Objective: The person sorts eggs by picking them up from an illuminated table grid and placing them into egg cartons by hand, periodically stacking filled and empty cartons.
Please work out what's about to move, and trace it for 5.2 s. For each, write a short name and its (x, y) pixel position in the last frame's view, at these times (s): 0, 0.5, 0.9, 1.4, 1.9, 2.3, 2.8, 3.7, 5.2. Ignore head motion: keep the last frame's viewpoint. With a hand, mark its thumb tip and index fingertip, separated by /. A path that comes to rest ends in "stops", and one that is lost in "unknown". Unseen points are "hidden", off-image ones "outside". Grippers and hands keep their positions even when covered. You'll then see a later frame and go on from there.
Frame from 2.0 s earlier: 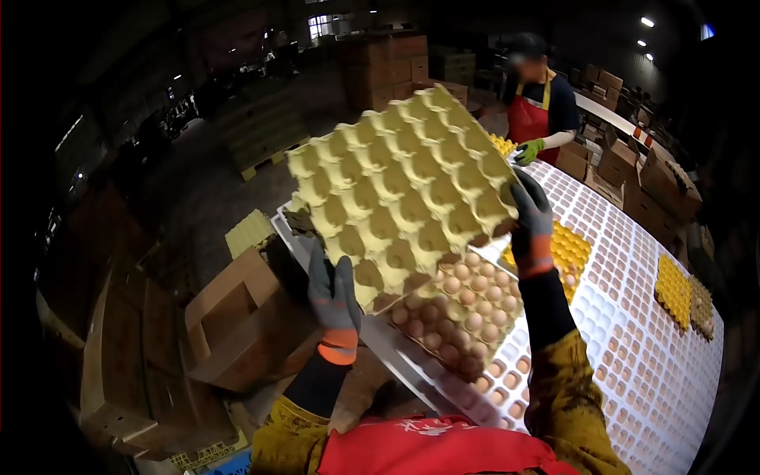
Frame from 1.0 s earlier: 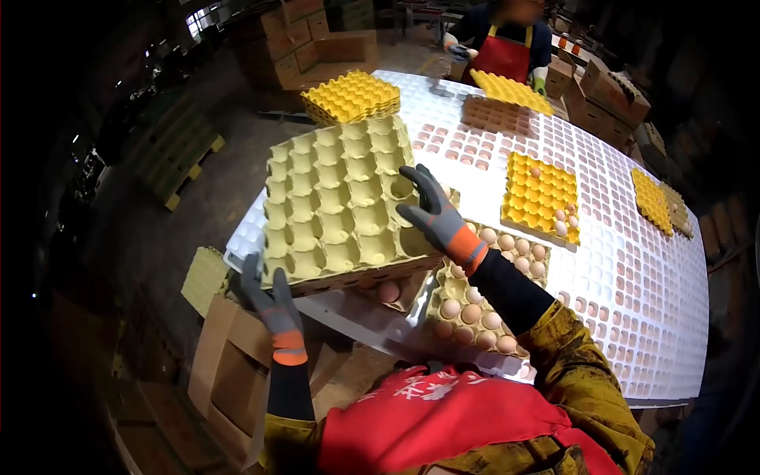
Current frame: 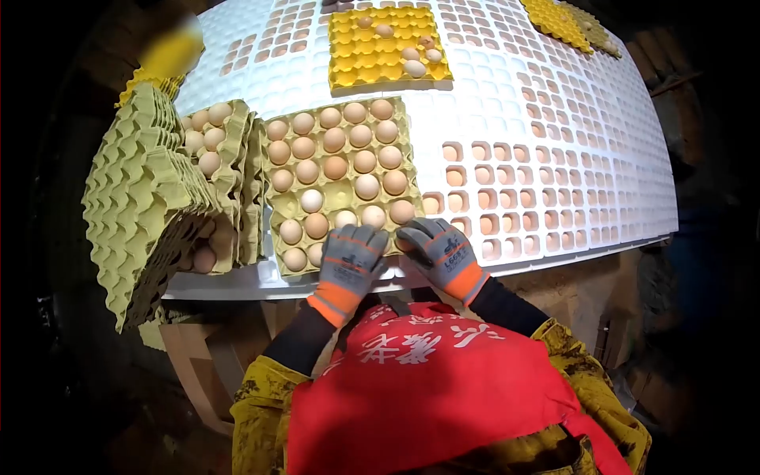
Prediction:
handful of brown eggs: (350, 243) (368, 221) (329, 202) (389, 155) (486, 117) (465, 117) hidden hidden hidden
handful of brown eggs: (410, 237) (414, 212) (457, 173) (503, 161) (526, 117) (532, 118) hidden hidden hidden
handful of brown eggs: hidden hidden hidden hidden hidden hidden (377, 150) (356, 152) (477, 98)
handful of brown eggs: hidden hidden hidden hidden hidden hidden (398, 150) (390, 154) (501, 101)
left hand: (384, 261)/(385, 236) (387, 229)/(382, 208) (334, 194)/(330, 175) (382, 151)/(387, 145) (491, 128)/(478, 110) (470, 125)/(464, 107) (467, 124)/(463, 108) (360, 160)/(355, 139) (484, 108)/(474, 93)
right hand: (409, 258)/(404, 231) (413, 232)/(410, 201) (443, 184)/(433, 159) (507, 154)/(486, 146) (518, 127)/(521, 115) (525, 118)/(518, 110) (508, 107)/(503, 93) (395, 162)/(383, 138) (506, 103)/(508, 91)

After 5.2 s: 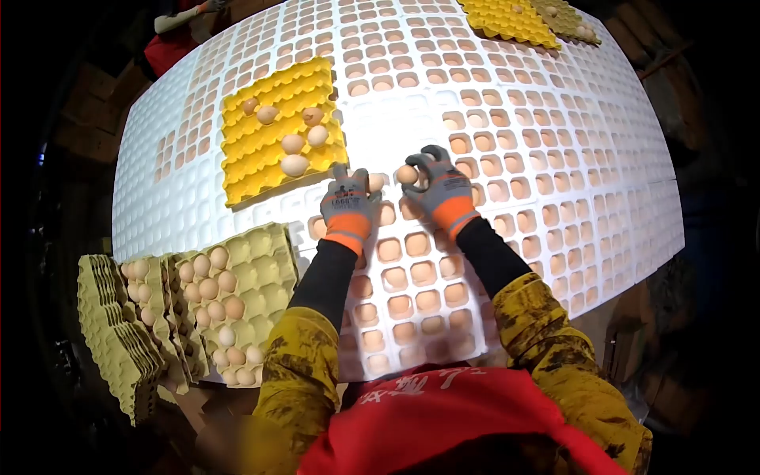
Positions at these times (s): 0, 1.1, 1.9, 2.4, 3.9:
handful of brown eggs: hidden (213, 386) (196, 400) (210, 377) (392, 99)
handful of brown eggs: hidden hidden (244, 369) (233, 336) (441, 94)
left hand: (381, 197)/(367, 178) (241, 301)/(225, 278) (201, 397)/(196, 378) (224, 373)/(212, 354) (399, 112)/(400, 90)
right hand: (407, 185)/(412, 164) (366, 244)/(358, 208) (242, 370)/(234, 362) (231, 343)/(219, 320) (437, 74)/(431, 63)

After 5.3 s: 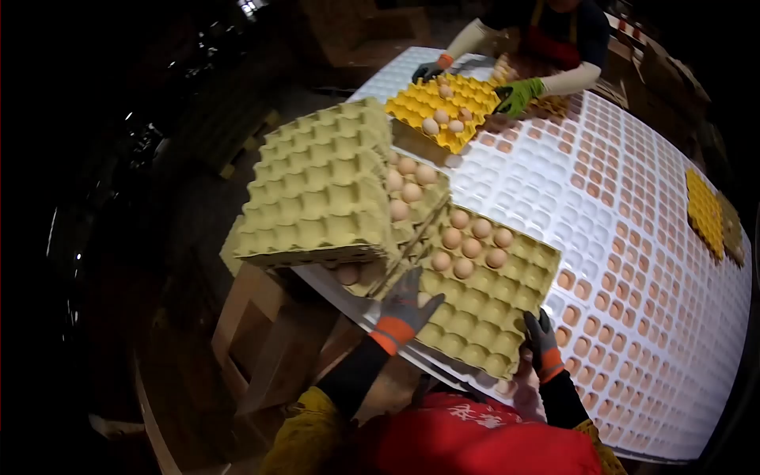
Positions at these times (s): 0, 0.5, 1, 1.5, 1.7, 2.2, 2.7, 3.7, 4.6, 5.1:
green pulp egg tray: (481, 289) (477, 289) (619, 356) (639, 361) stops
handful of brown eggs: hidden (399, 318) (399, 318) (399, 318) (559, 377) (592, 313) (601, 294) (539, 197) hidden hidden
handful of brown eggs: hidden (632, 389) (632, 389) (632, 389) (632, 389) (665, 370) (678, 351) (574, 197) hidden hidden
handful of brown eggs: hidden hidden hidden hidden hidden hidden hidden hidden (669, 331) (695, 346)
left hand: (440, 297)/(414, 267) (415, 275)/(422, 269) (580, 365)/(588, 348) (615, 414)/(636, 394) (606, 415)/(622, 406) (620, 355)/(637, 341) (639, 333)/(652, 311) (556, 194)/(553, 180) (597, 236)/(602, 220) (656, 300)/(656, 290)
right hand: (528, 314)/(525, 304) (518, 309)/(530, 299) (656, 373)/(657, 361) (655, 405)/(667, 386) (636, 400)/(642, 381) (661, 368)/(661, 356) (668, 353)/(681, 331) (572, 203)/(580, 195) (679, 321)/(685, 306) (687, 349)/(693, 340)

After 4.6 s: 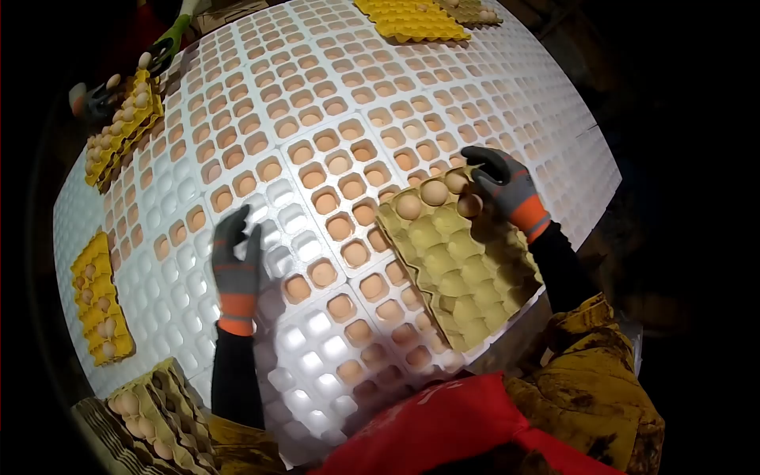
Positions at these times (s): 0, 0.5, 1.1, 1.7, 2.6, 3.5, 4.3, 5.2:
green pulp egg tray: (463, 255) (463, 255) (463, 255) (463, 255) (458, 254) (308, 383) hidden hidden
handful of brown eggs: (410, 207) (405, 193) (370, 223) (197, 281) (266, 193) hidden hidden hidden
handful of brown eggs: (470, 204) (530, 181) (501, 183) (228, 224) hidden hidden hidden hidden
left hand: (258, 233)/(245, 209) (412, 199)/(401, 183) (366, 212)/(367, 184) (196, 278)/(181, 267) (277, 191)/(265, 167) outside unknown
right hand: (474, 179)/(465, 154) (520, 192)/(518, 171) (515, 170)/(479, 157) (225, 237)/(228, 208) (454, 221)/(450, 194) (490, 363)/(486, 281) unknown

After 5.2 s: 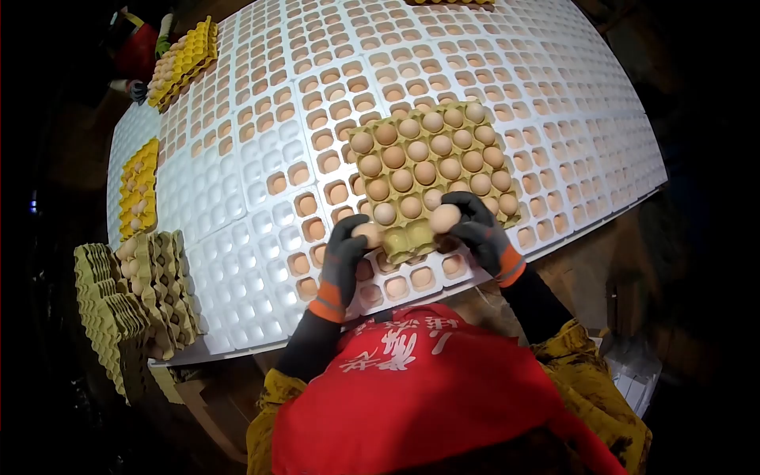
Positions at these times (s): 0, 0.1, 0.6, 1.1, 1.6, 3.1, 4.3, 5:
handful of brown eggs: (368, 235) (358, 239) (342, 204) (290, 194) (197, 176) (153, 180) hidden hidden
handful of brown eggs: (445, 218) (458, 208) (450, 172) (395, 149) (233, 147) (206, 176) hidden hidden
handful of brown eggs: hidden hidden hidden hidden hidden hidden (435, 207) (431, 191)
handful of brown eggs: hidden hidden hidden hidden hidden hidden (468, 211) (465, 188)
left hand: (367, 235)/(371, 221) (357, 228)/(361, 212) (341, 202)/(344, 177) (301, 198)/(287, 182) (187, 172)/(200, 166) (155, 173)/(147, 176) (423, 246)/(427, 214) (439, 213)/(442, 189)
right hand: (452, 228)/(441, 203) (455, 218)/(442, 191) (449, 180)/(434, 156) (397, 157)/(395, 141) (237, 157)/(234, 139) (213, 180)/(207, 170) (486, 231)/(479, 211) (461, 207)/(455, 186)

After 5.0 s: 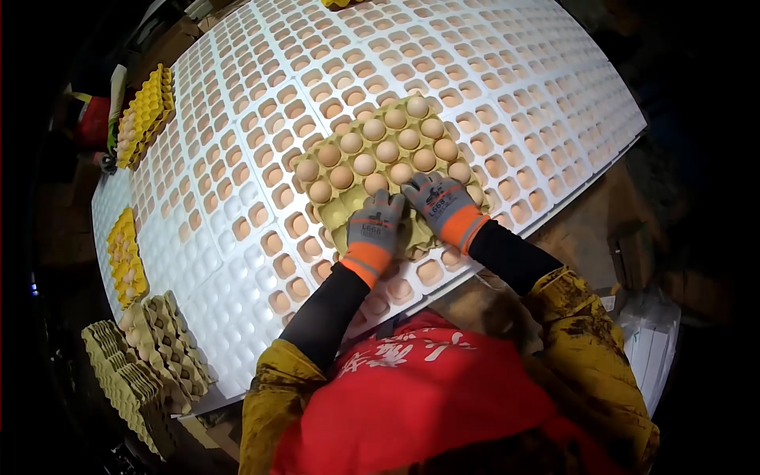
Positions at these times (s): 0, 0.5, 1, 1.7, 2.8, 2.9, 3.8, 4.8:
handful of brown eggs: (382, 204) (349, 175) (207, 249) hidden hidden hidden hidden hidden
handful of brown eggs: (422, 190) (407, 159) (275, 209) hidden hidden hidden hidden hidden
handful of brown eggs: hidden hidden hidden (314, 181) (314, 181) (314, 181) (290, 178) (192, 271)
handful of brown eggs: hidden hidden hidden (392, 153) (392, 153) (389, 152) (404, 143) (221, 248)
left hand: (398, 223)/(396, 199) (372, 194)/(366, 182) (220, 253)/(207, 246) (163, 261)/(155, 253) (206, 247)/(197, 235) (255, 227)/(241, 205) (281, 176)/(286, 150) (197, 278)/(184, 268)
right hand: (422, 210)/(411, 190) (411, 189)/(397, 169) (275, 219)/(278, 198) (213, 190)/(210, 175) (278, 194)/(266, 175) (362, 162)/(350, 141) (383, 142)/(373, 124) (207, 265)/(197, 250)

